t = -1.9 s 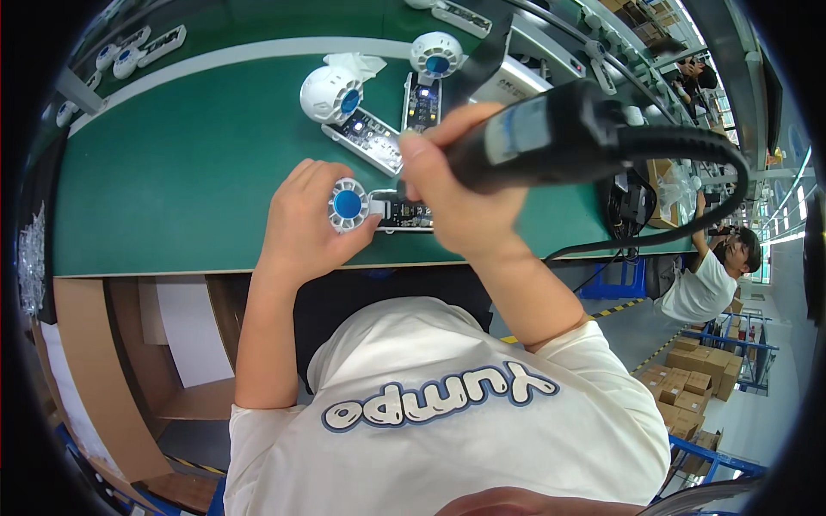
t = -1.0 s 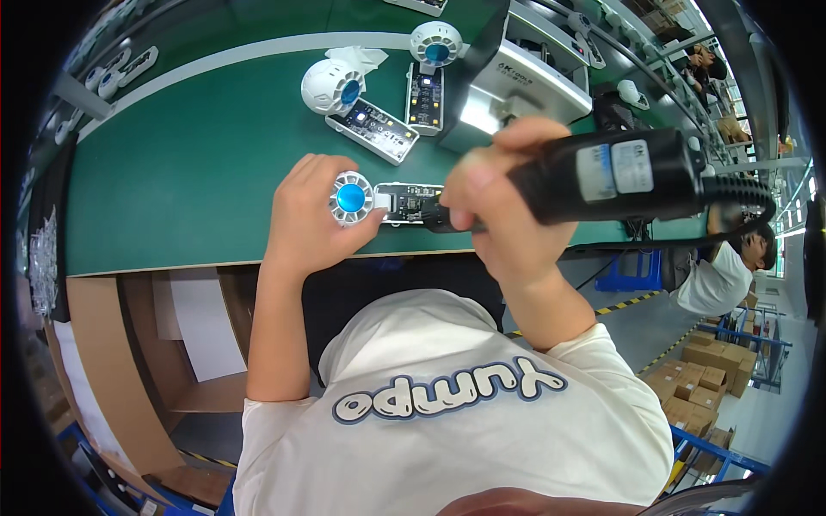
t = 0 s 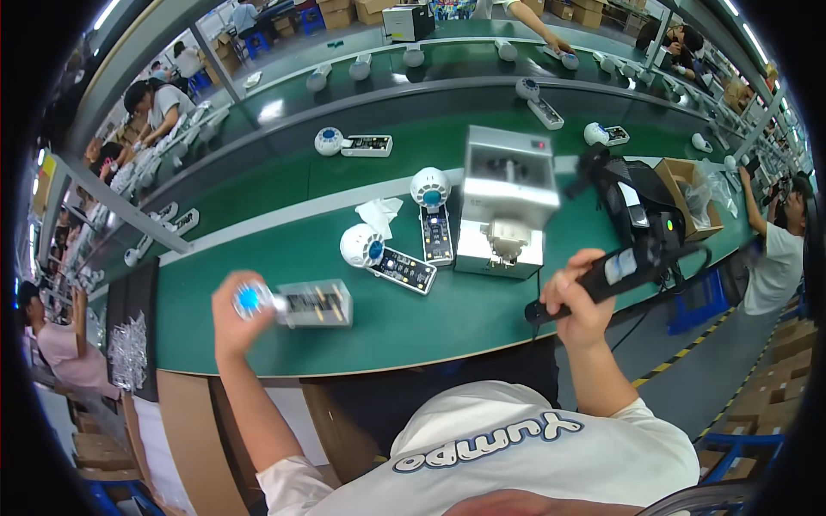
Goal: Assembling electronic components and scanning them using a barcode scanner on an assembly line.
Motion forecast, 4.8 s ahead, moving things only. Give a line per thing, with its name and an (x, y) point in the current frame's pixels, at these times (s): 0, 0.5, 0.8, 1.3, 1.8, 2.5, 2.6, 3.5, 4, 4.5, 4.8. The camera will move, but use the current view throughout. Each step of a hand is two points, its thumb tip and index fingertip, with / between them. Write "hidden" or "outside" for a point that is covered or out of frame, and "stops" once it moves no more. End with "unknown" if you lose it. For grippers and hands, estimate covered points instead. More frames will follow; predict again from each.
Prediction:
black electric screwdriver: (604, 277) (576, 291) (566, 265) (553, 278) (536, 273) (519, 278) (519, 273) (543, 285) (546, 270) (537, 263) (538, 285)
white handheld fan with exposed circuit board: (290, 303) (278, 180) (261, 190) (199, 220) stops
left hand: (276, 303)/(262, 280) (264, 191)/(242, 183) (256, 197)/(251, 185) (291, 180)/(289, 183) (301, 180)/(299, 186) (300, 182)/(298, 185) (290, 182)/(288, 184) (434, 293)/(420, 272) (458, 274)/(448, 238) (426, 230)/(422, 204) (330, 137)/(315, 130)
right hand: (557, 282)/(571, 258) (526, 290)/(543, 274) (519, 274)/(537, 257) (518, 276)/(534, 257) (492, 276)/(507, 246) (469, 290)/(486, 263) (469, 286)/(484, 259) (489, 294)/(508, 271) (496, 283)/(515, 261) (490, 282)/(506, 260) (486, 294)/(502, 271)

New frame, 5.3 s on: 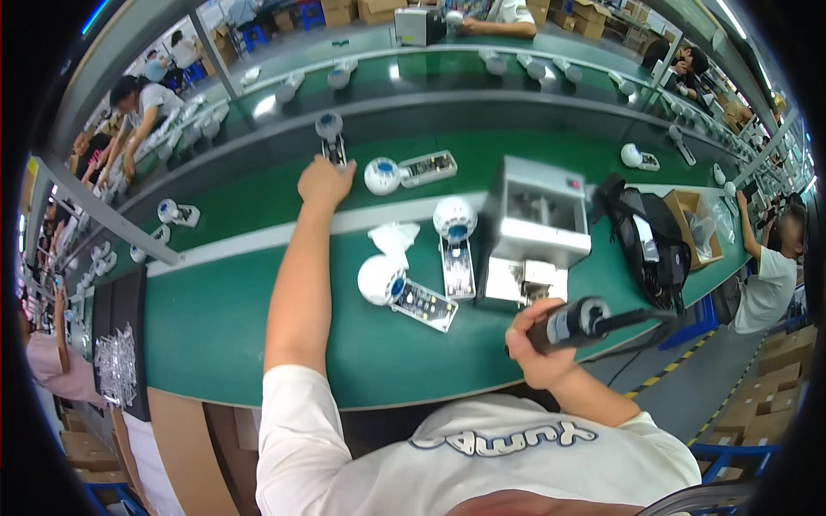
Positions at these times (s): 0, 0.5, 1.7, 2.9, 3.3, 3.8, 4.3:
black electric screwdriver: (565, 328) (543, 333) (561, 308) (582, 319) (601, 305) (617, 302) (593, 346)
white handheld fan with exposed circuit board: (332, 141) (302, 240) (446, 385) (433, 365) stops
left hand: (349, 161)/(321, 166) (299, 256)/(277, 266) (413, 367)/(384, 336) (418, 370)/(392, 343) stops
right hand: (504, 337)/(524, 312) (492, 341)/(508, 311) (511, 327)/(523, 287) (514, 323)/(533, 287) (527, 310)/(547, 285) (540, 301)/(564, 270) (513, 346)/(535, 318)

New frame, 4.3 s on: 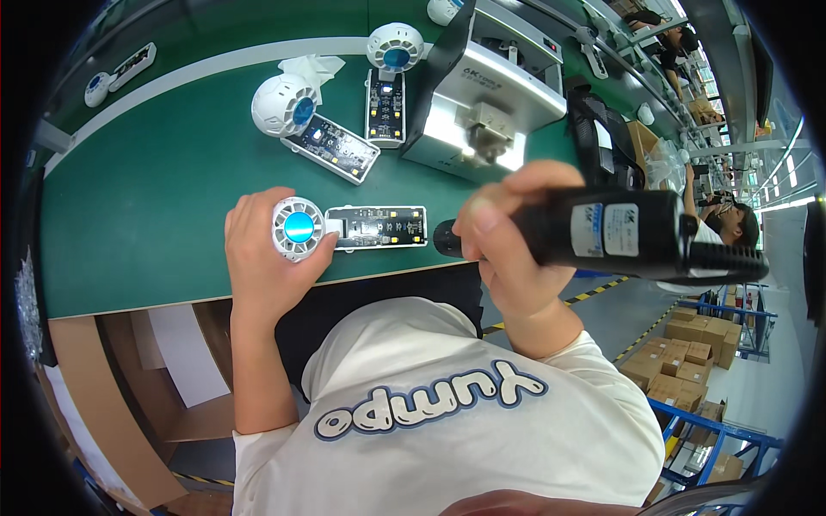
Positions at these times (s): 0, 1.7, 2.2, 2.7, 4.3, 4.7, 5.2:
black electric screwdriver: (587, 232) (523, 183) (509, 168) (677, 184) (581, 192) (528, 219) (503, 256)
white handheld fan with exposed circuit board: (346, 228) (335, 239) (332, 234) (341, 230) (317, 270) (154, 185) outside
left hand: (324, 236)/(294, 199) (328, 238)/(297, 204) (326, 238)/(296, 203) (322, 240)/(291, 203) (301, 264)/(270, 229) (138, 190)/(122, 166) (271, 3)/(240, 2)
right hand: (469, 208)/(510, 173) (371, 181)/(409, 130) (366, 174)/(401, 128) (598, 114)/(636, 106) (511, 159)/(537, 135) (470, 205)/(502, 186) (444, 230)/(477, 216)

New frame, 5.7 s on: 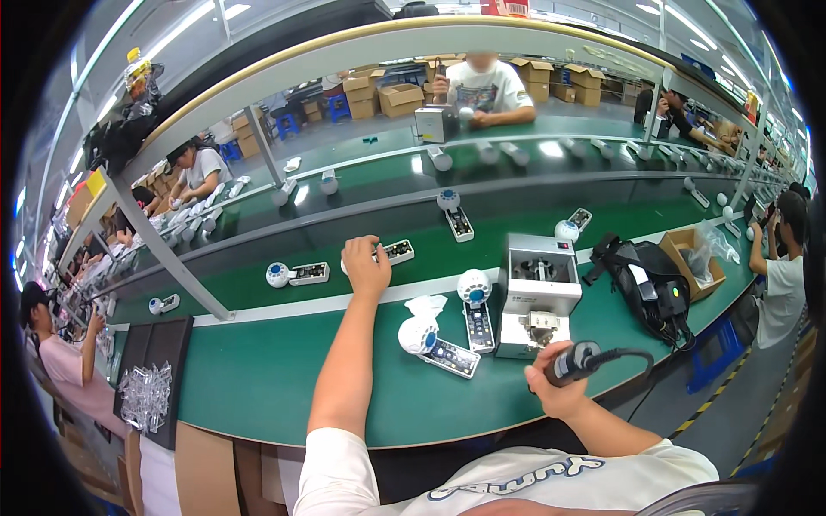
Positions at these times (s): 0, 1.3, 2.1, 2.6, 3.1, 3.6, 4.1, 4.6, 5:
black electric screwdriver: (569, 365) (587, 365) (580, 357) (566, 365) (572, 365) (618, 327) (576, 316) (567, 320) (560, 324)
white handheld fan with exposed circuit board: (385, 255) (289, 287) stops
white handheld fan with exposed circuit board: (454, 214) (454, 214) (338, 320) (351, 390) (424, 404) (466, 406) stops
left hand: (381, 248)/(376, 242) (409, 246)/(395, 240) (359, 350)/(330, 353) (338, 375)/(295, 355) (403, 408)/(377, 381) (452, 423)/(433, 392) stops
right hand: (527, 372)/(542, 354) (540, 371)/(556, 351) (537, 369)/(553, 351) (525, 382)/(536, 358) (562, 389)/(547, 337) (615, 357)/(586, 288) (592, 334)/(549, 292) unknown

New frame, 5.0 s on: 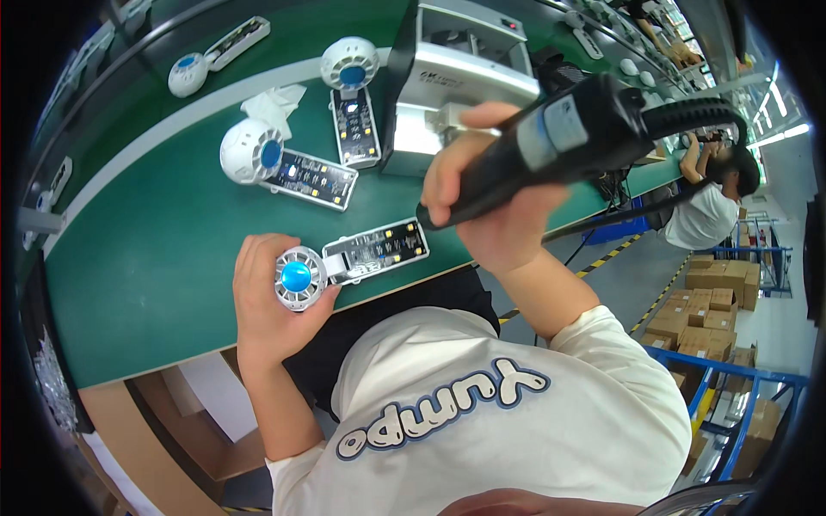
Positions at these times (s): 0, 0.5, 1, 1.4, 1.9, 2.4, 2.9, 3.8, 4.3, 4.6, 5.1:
black electric screwdriver: (536, 151) (629, 143) (568, 173) (555, 173) (645, 147) (563, 166) (500, 170) (602, 143) (524, 231) (523, 234) (592, 191)
white handheld fan with exposed circuit board: (348, 261) (342, 253) (341, 251) (341, 253) (346, 254) (366, 248) (360, 253) (364, 251) (358, 252) (357, 252) (367, 252)
left hand: (326, 287)/(297, 249) (323, 282)/(288, 246) (322, 279)/(288, 241) (315, 280)/(285, 241) (327, 280)/(294, 246) (349, 276)/(313, 241) (350, 280)/(312, 241) (346, 278)/(308, 240) (350, 279)/(312, 242) stops
right hand: (592, 207)/(474, 101) (631, 198)/(571, 52) (601, 234)/(499, 109) (605, 231)/(493, 115) (678, 210)/(592, 63) (601, 221)/(492, 78) (496, 256)/(406, 112) (635, 206)/(531, 72) (546, 305)/(431, 159) (561, 321)/(426, 162) (628, 242)/(555, 125)

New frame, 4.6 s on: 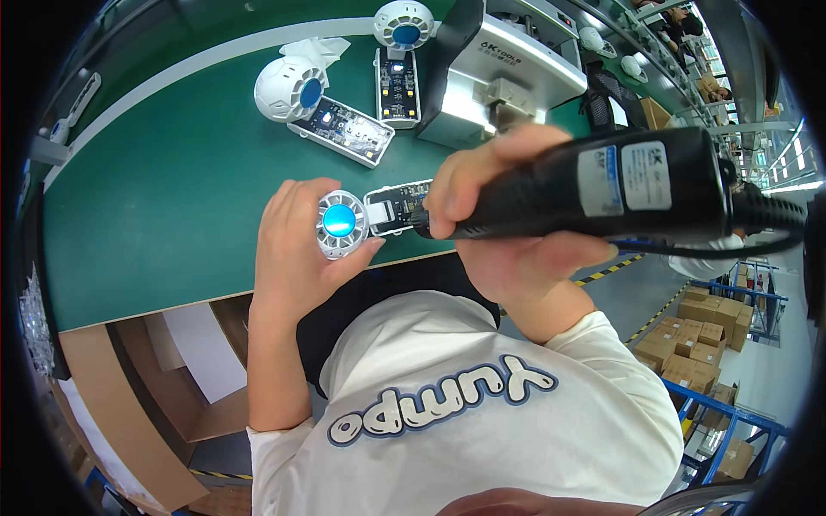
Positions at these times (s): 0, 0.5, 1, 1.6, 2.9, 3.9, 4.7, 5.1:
black electric screwdriver: (587, 190) (636, 175) (575, 162) (531, 166) (483, 152) (612, 158) (633, 179) (599, 167)
white handheld fan with exposed circuit board: (378, 214) (404, 220) (416, 216) outside (136, 20) stops
white handheld fan with exposed circuit board: hidden hidden outside outside (148, 128) (385, 226) (362, 213) (363, 214)
left hand: (368, 239)/(336, 191) (366, 241)/(337, 197) (332, 261)/(298, 212) (160, 55)/(149, 57) (118, 165)/(95, 145) (348, 230)/(315, 178) (339, 221)/(301, 181) (342, 221)/(303, 180)
right hand: (617, 281)/(491, 112) (666, 225)/(605, 111) (565, 204)/(527, 124) (458, 187)/(488, 124) (446, 185)/(459, 120) (635, 219)/(567, 108) (686, 257)/(594, 98) (648, 246)/(543, 90)

